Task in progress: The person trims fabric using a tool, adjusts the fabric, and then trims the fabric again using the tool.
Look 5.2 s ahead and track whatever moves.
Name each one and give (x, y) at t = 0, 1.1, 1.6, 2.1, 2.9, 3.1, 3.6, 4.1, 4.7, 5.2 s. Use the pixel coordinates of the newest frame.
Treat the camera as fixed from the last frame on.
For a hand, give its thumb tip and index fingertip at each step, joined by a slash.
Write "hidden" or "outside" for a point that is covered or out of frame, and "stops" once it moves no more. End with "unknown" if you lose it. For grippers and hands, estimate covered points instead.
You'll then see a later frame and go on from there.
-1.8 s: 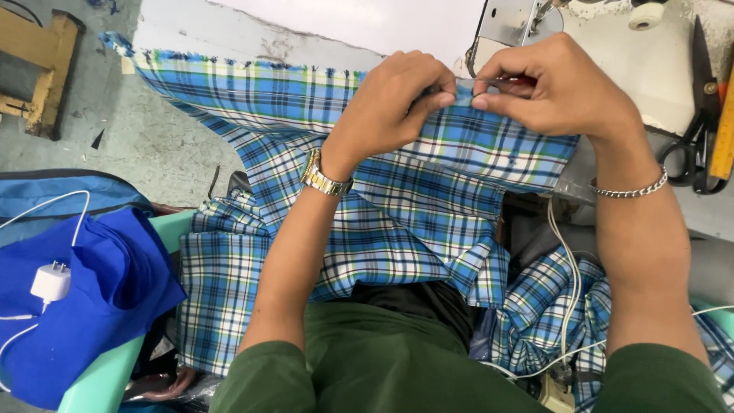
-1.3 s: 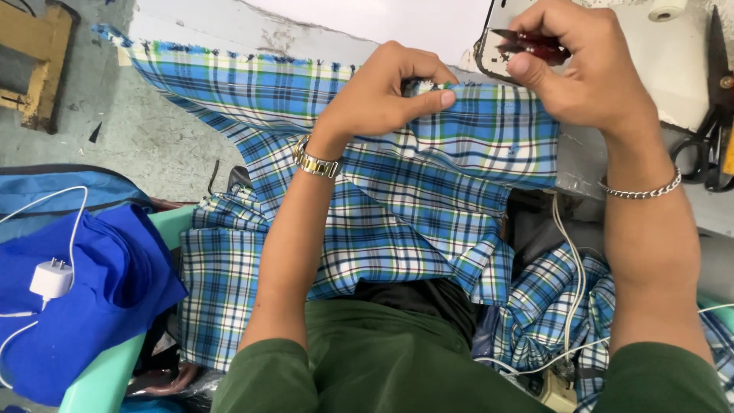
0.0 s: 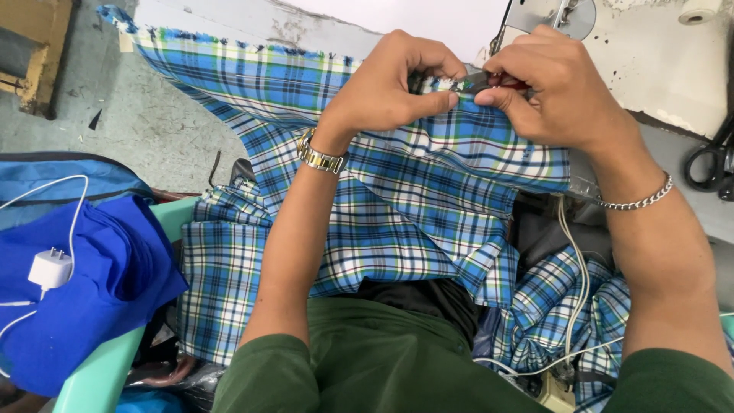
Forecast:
left hand: (463, 96)/(459, 99) (445, 90)/(449, 94) (443, 92)/(446, 95) (442, 95)/(439, 93) (441, 95)/(447, 97) (441, 95)/(443, 93) (441, 90)/(465, 58) (440, 91)/(459, 68) (434, 90)/(460, 62) (436, 89)/(463, 61)

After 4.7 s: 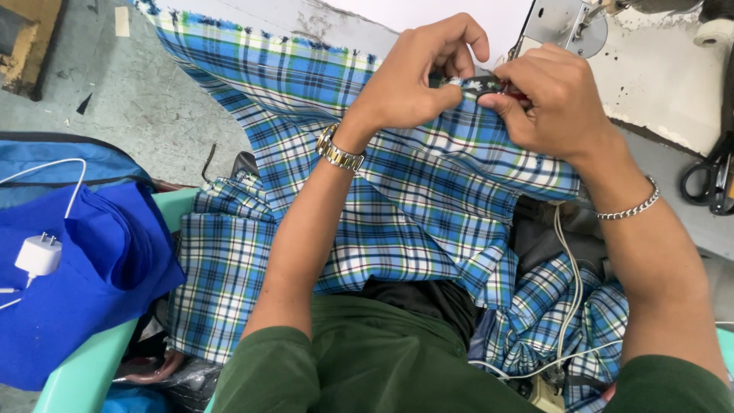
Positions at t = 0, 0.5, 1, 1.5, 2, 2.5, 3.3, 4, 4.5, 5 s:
red-handled thread snips: (500, 87) (500, 89) (501, 88) (505, 82) (512, 84) (506, 79) (498, 69) stops
left hand: (450, 91)/(480, 64) (452, 89)/(482, 63) (455, 93)/(483, 64) (472, 82)/(467, 87) (478, 83)/(483, 87) (480, 84)/(478, 85) (484, 74)/(470, 88) (485, 79)/(473, 84) (488, 79)/(474, 85) (491, 87)/(471, 91)
right hand: (477, 101)/(501, 88) (475, 98)/(499, 89) (476, 95)/(499, 89) (483, 93)/(506, 83) (488, 91)/(507, 83) (485, 88)/(509, 85) (483, 77)/(496, 64) (483, 74)/(495, 64) (480, 77)/(494, 62) (489, 69)/(498, 74)

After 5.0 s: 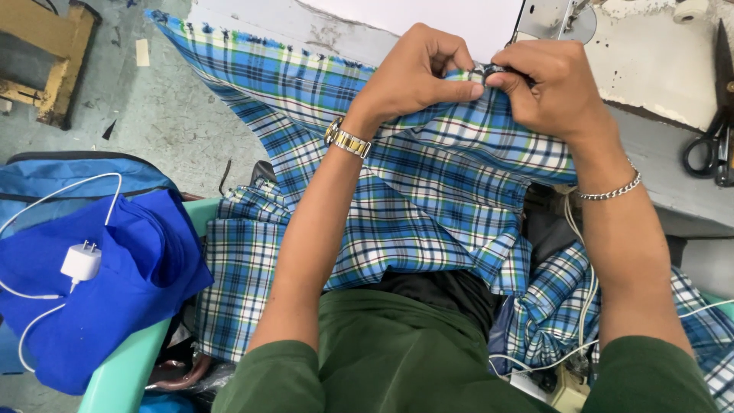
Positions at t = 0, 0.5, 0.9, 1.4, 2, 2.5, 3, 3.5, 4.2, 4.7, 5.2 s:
blue plaid fabric garment: (397, 179) (396, 180) (396, 180) (397, 179) (398, 179) (408, 184) (408, 192) (413, 199) (420, 184) (430, 186) (436, 183)
red-handled thread snips: (500, 71) (496, 74) (499, 76) (498, 73) (569, 62) (581, 122) (583, 116) (540, 128) (583, 117) (599, 109) (592, 100)
left hand: (489, 87)/(470, 93) (489, 91)/(476, 93) (491, 95)/(475, 93) (490, 93)/(457, 87) (488, 93)/(468, 90) (482, 50)/(463, 85) (483, 59)/(473, 74) (488, 118)/(502, 109) (511, 93)/(518, 86) (538, 112)/(542, 105) (549, 106)/(529, 121)
right hand: (486, 72)/(495, 76) (484, 80)/(490, 75) (489, 81)/(491, 73) (496, 73)/(495, 76) (547, 57)/(539, 72) (539, 108)/(543, 101) (556, 85)/(546, 101) (513, 123)/(524, 107) (550, 112)/(567, 117) (548, 112)/(612, 86) (585, 100)/(593, 91)

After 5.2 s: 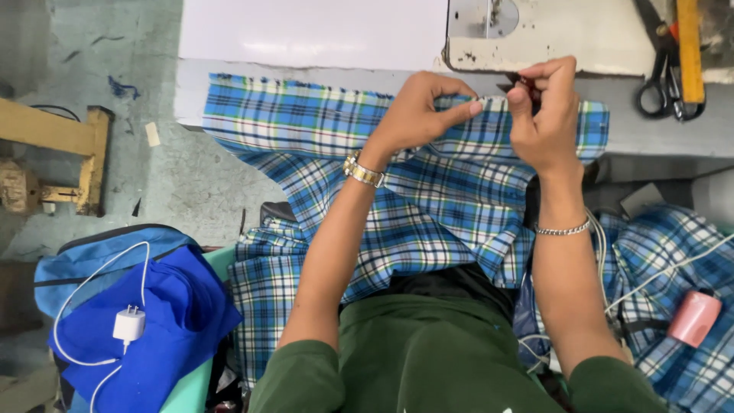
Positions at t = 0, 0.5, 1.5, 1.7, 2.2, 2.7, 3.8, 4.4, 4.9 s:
red-handled thread snips: (526, 88) (516, 107) (509, 109) (507, 110) (505, 111) (505, 110) (502, 108) stops
left hand: (484, 105)/(477, 120) (478, 109)/(483, 113) (468, 106)/(481, 112) (470, 105)/(477, 116) (467, 106)/(479, 115) stops
right hand: (516, 91)/(527, 79) (494, 121)/(517, 98) (486, 115)/(511, 102) (486, 115)/(511, 107) (487, 110)/(513, 112) (483, 115)/(511, 111) (483, 111)/(513, 114) (476, 109)/(505, 107) (485, 102)/(510, 110)

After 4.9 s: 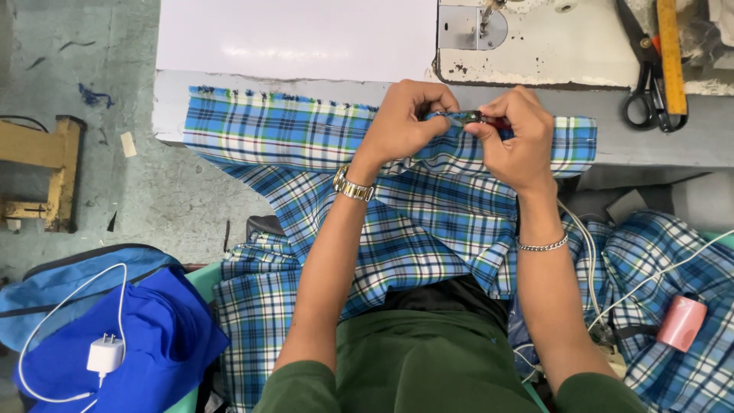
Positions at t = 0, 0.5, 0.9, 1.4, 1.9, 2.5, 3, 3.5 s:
left hand: (446, 119)/(450, 127) (442, 122)/(456, 120) (440, 122)/(454, 120) (439, 122)/(454, 121) (440, 124)/(455, 123) (436, 123)/(439, 127) (438, 119)/(442, 121) (437, 116)/(434, 129)
right hand: (466, 117)/(491, 124) (466, 120)/(486, 117) (461, 120)/(483, 117) (463, 118)/(483, 117) (456, 127)/(480, 117) (458, 119)/(479, 118) (451, 118)/(472, 104) (460, 129)/(481, 115)

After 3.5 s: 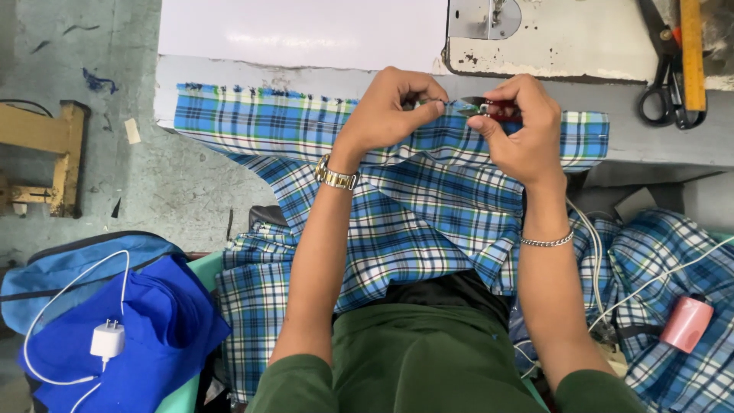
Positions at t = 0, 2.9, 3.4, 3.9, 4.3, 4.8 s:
blue plaid fabric garment: (398, 206) (385, 192) (385, 189) (387, 190) (410, 185) (409, 184)
red-handled thread snips: (493, 109) (518, 70) (518, 70) (518, 70) (530, 62) (540, 62)
left hand: (445, 103)/(441, 117) (440, 90)/(449, 96) (438, 87)/(448, 93) (447, 94)/(444, 100) (463, 88)/(461, 101) (468, 91)/(470, 95)

